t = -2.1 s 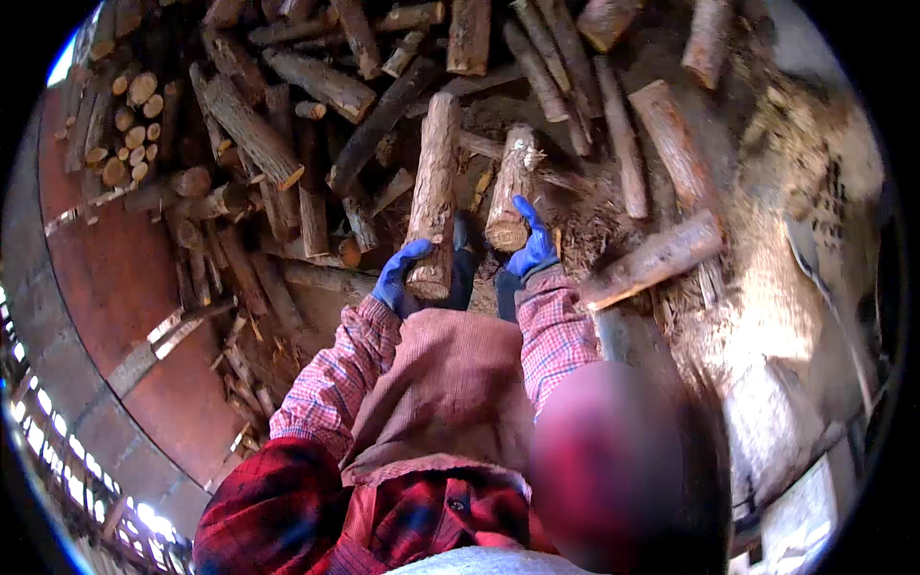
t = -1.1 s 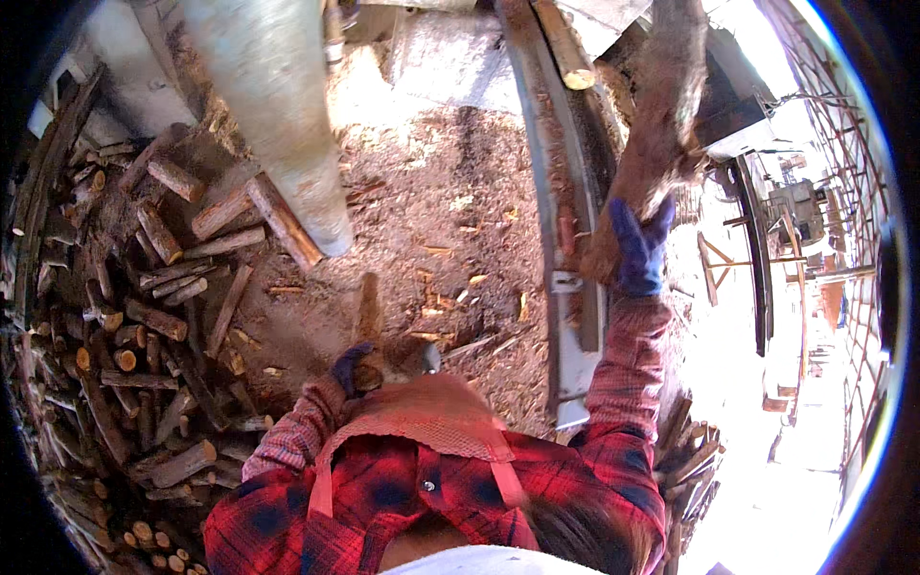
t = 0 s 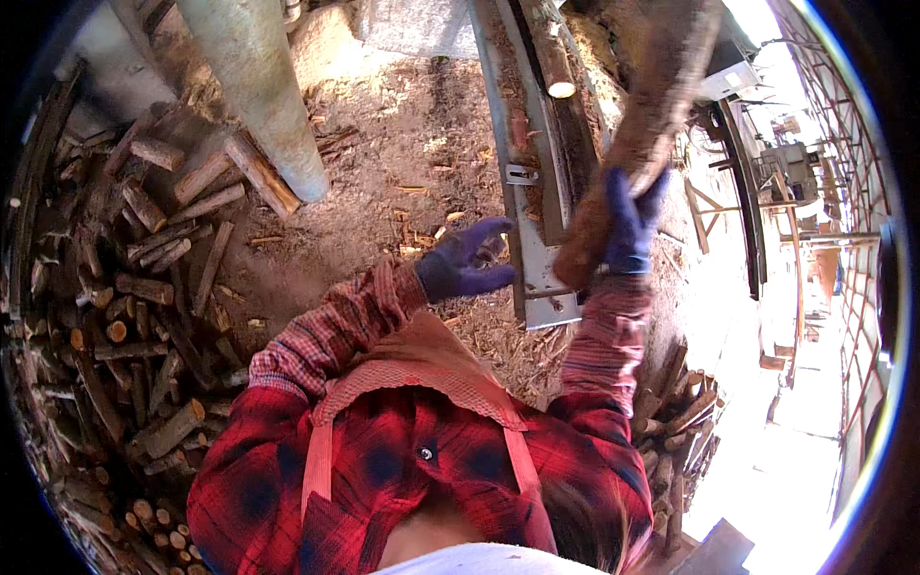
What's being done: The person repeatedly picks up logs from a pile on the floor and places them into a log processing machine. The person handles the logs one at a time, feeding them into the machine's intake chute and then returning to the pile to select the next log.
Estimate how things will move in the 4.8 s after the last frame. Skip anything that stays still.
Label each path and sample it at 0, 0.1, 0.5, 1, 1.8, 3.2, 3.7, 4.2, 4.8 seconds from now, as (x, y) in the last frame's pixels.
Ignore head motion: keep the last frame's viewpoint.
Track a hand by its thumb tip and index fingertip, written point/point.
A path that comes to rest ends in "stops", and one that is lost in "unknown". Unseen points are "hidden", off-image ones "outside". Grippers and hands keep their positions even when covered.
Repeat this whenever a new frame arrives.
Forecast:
straight rough-barked log: (640, 144) (659, 133) (568, 117) hidden hidden hidden hidden hidden hidden
slender brown log: (208, 204) (208, 204) (208, 204) (208, 204) (225, 189) (493, 94) (583, 126) (571, 106) (571, 106)
long flaky-barked log: (213, 267) (213, 267) (213, 267) (213, 267) (226, 246) (359, 226) (461, 103) (565, 131) (483, 234)
left hand: (508, 279)/(508, 229) (491, 266)/(484, 232) (422, 291)/(404, 271) (277, 289)/(283, 281) (224, 300)/(215, 302) (357, 226)/(372, 241) (465, 158)/(462, 146) (523, 197)/(516, 146) (493, 232)/(495, 231)
right hand: (614, 173)/(654, 155) (629, 172)/(677, 150) (548, 170)/(557, 139) (255, 291)/(249, 273) (247, 192)/(248, 177) (502, 207)/(533, 175) (572, 212)/(601, 176) (567, 222)/(593, 204) (482, 297)/(502, 262)

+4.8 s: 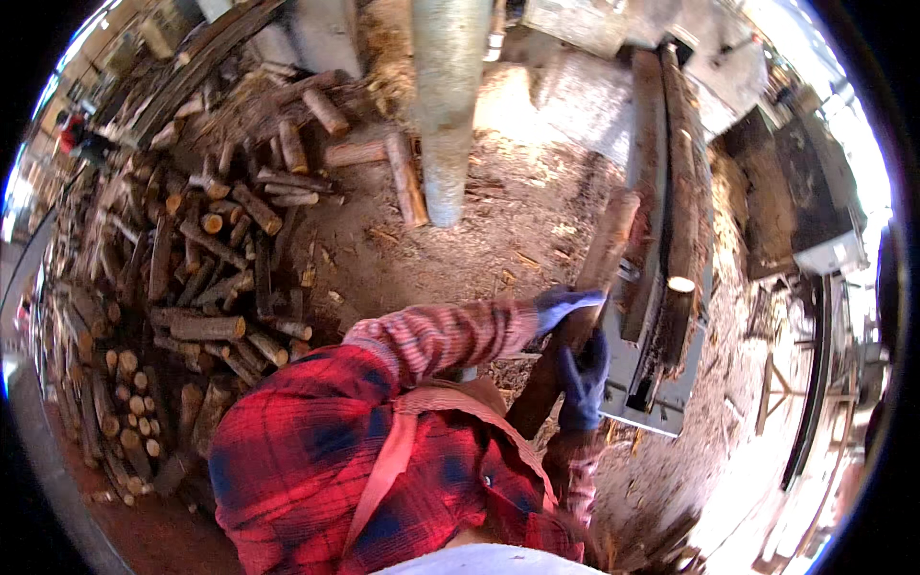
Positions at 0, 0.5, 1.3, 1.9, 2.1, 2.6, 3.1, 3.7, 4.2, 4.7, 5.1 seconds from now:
long flaky-barked log: (585, 302) (791, 354) (656, 266) hidden hidden hidden hidden hidden hidden hidden hidden
round log with pale cut end: (295, 200) (295, 200) (295, 200) (295, 200) (295, 200) (309, 199) (289, 183) (291, 158) (338, 189) (444, 259) (474, 312)
thin log with peeling bark: (303, 188) (303, 188) (303, 188) (303, 188) (303, 188) (303, 188) (314, 192) (327, 184) (372, 232) (465, 302) (490, 325)
dark log with branch stub: (302, 179) (302, 179) (302, 179) (302, 179) (302, 179) (302, 179) (304, 171) (326, 148) (382, 195) (748, 227) (684, 234)
left hand: (595, 301)/(595, 305) (719, 426)/(753, 371) (444, 320)/(427, 313) (326, 248)/(326, 257) (327, 241)/(332, 248) (312, 206)/(317, 206) (306, 203)/(299, 204) (312, 182)/(333, 186) (351, 211)/(360, 217) (428, 275)/(444, 279) (442, 317)/(465, 314)
right hand: (563, 346)/(591, 327) (676, 418)/(716, 407) (440, 252)/(453, 214) (338, 243)/(343, 228) (354, 211)/(363, 210) (330, 183)/(336, 185) (327, 183)/(329, 189) (352, 188)/(350, 195) (406, 238)/(399, 241) (692, 271)/(733, 264) (657, 284)/(691, 264)

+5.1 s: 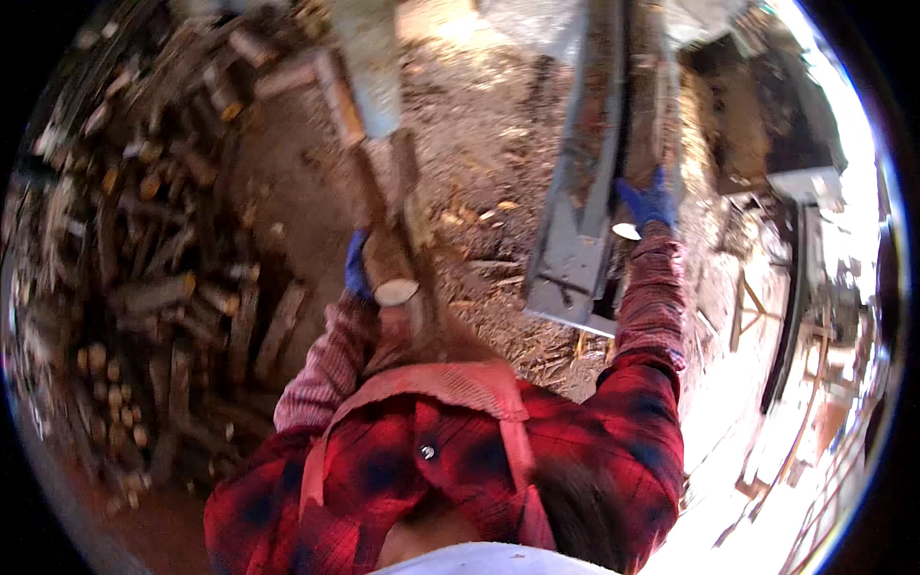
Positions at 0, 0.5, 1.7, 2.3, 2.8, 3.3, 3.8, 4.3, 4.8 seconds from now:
round log with pale cut end: (377, 223) (381, 316) (613, 192) (617, 147) (601, 135) (653, 55) stops
thin log with peeling bark: (417, 237) (452, 360) (754, 114) (731, 150) (658, 185) (628, 352) (671, 372) (631, 254) (640, 223)
dark log with branch stub: (643, 129) (676, 95) (676, 95) (676, 95) (676, 95) hidden hidden hidden hidden
left hand: (362, 235)/(387, 228) (385, 332)/(414, 326) (615, 295)/(599, 256) (635, 247)/(619, 216) (617, 241)/(611, 219) (621, 422)/(608, 390) (622, 455)/(608, 438) (595, 329)/(586, 305) (537, 358)/(496, 346)
right hand: (613, 182)/(652, 162) (479, 373)/(463, 377) (762, 150)/(752, 130) (732, 195)/(720, 182) (672, 222)/(654, 213) (640, 356)/(618, 348) (672, 409)/(643, 393) (633, 384)/(630, 361) (553, 426)/(533, 412)

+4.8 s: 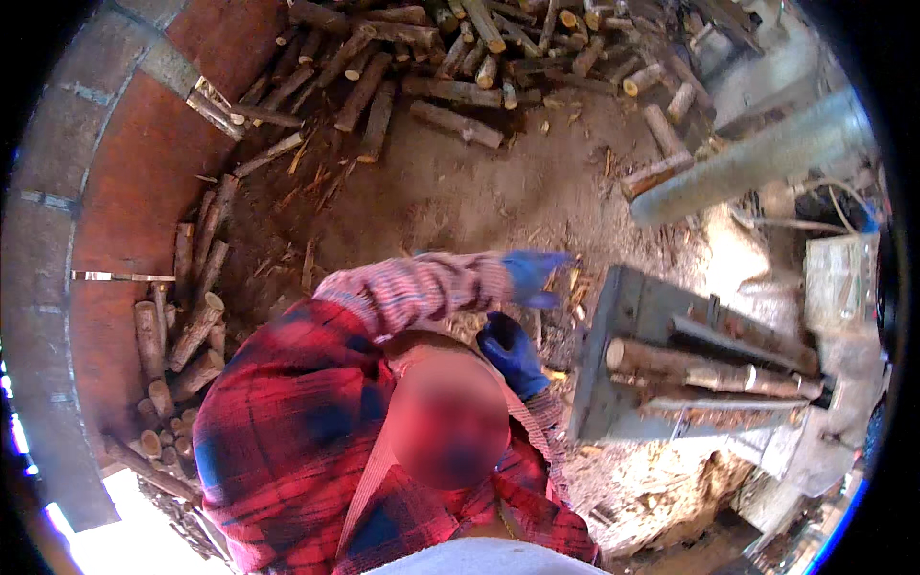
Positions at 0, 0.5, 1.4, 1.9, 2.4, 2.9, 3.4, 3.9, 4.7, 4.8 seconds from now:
thick mottled log: (457, 124) (457, 124) (459, 114) (450, 115) (494, 88) (573, 71) (769, 235) (727, 335) hidden hidden
left hand: (557, 303)/(566, 259) (428, 196)/(417, 201) (465, 139)/(466, 144) (456, 138)/(448, 145) (480, 82)/(486, 94) (568, 99)/(580, 118) (768, 271)/(766, 302) (459, 110)/(458, 113) (402, 109)/(401, 111) (400, 115)/(399, 115)
right hand: (485, 335)/(490, 316) (495, 179)/(505, 174) (493, 146)/(501, 133) (462, 119)/(476, 129) (513, 104)/(521, 86) (521, 101)/(579, 119) (640, 260)/(685, 315) (702, 362)/(719, 386) (507, 101)/(505, 107) (507, 98)/(503, 104)

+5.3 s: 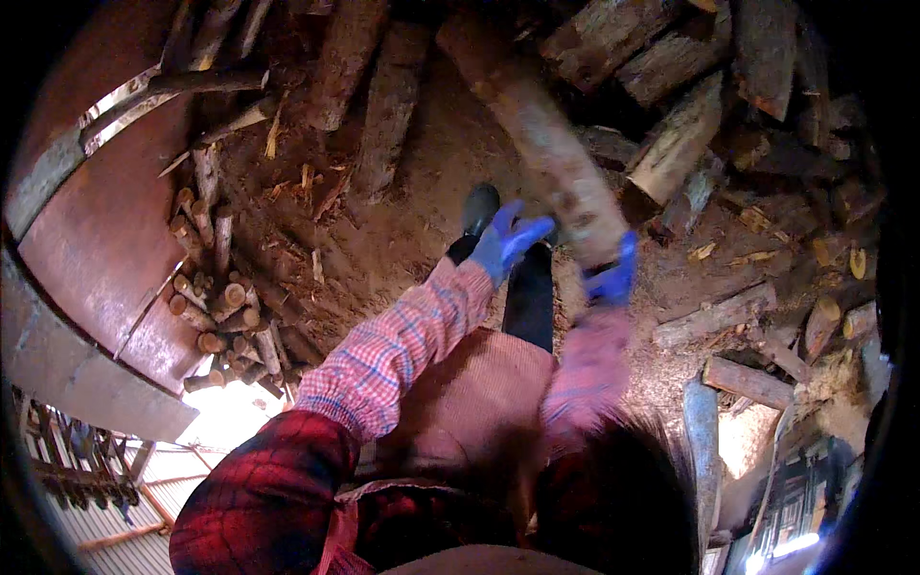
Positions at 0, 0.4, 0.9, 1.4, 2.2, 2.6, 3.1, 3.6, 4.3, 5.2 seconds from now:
large reddish-grey log: (539, 137) (438, 150) (452, 492) outside outside hidden hidden hidden hidden hidden
thick grey-brown log: (391, 108) (391, 108) (391, 108) (391, 108) (391, 108) (391, 108) (390, 161) (393, 287) outside outside
left hand: (536, 224)/(510, 206) (439, 182)/(455, 191) (437, 553)/(446, 537) outside (410, 406)/(409, 376) (353, 278)/(344, 244) (394, 180)/(372, 146) (399, 279)/(417, 267) (372, 561)/(405, 555) (395, 469)/(399, 441)
right hand: (623, 245)/(624, 246) (430, 288)/(462, 262) (440, 486)/(442, 464) outside (505, 523)/(523, 526) (426, 434)/(442, 426) (467, 407)/(479, 403) (439, 381)/(443, 362) outside (492, 517)/(498, 517)

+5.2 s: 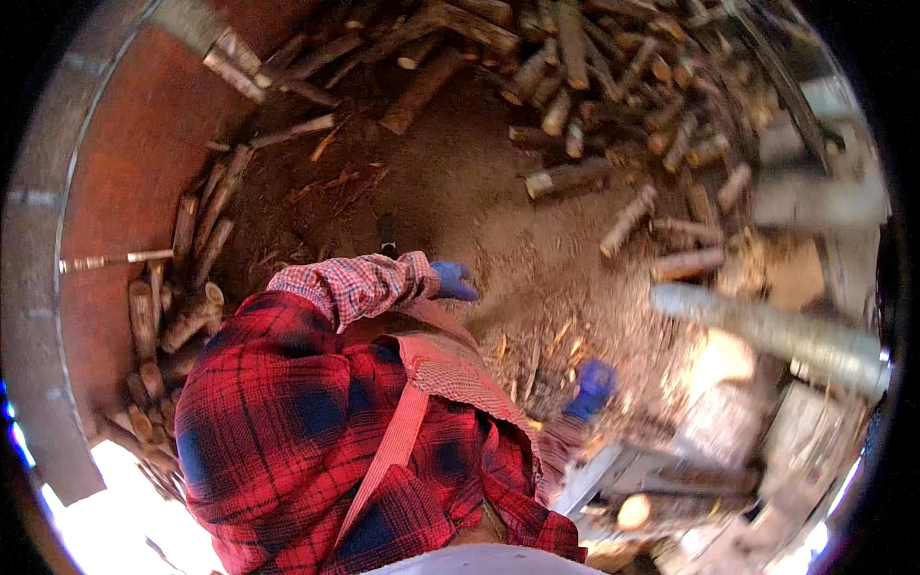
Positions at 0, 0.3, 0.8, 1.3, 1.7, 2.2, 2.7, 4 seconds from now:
stout brown log: (471, 26) (471, 26) (471, 26) (398, 23) (385, 20) (395, 49) (562, 172) (709, 503)
left hand: (476, 303)/(467, 283) (387, 227)/(384, 223) (358, 141)/(361, 151) (403, 91)/(409, 97) (398, 42)/(409, 49) (381, 87)/(390, 100) (511, 201)/(519, 194) (557, 250)/(546, 229)
right hand: (595, 369)/(600, 371) (419, 242)/(426, 243) (439, 111)/(449, 121) (428, 20)/(450, 17) (414, 34)/(426, 28) (400, 77)/(394, 87) (568, 195)/(543, 190) (667, 375)/(667, 377)

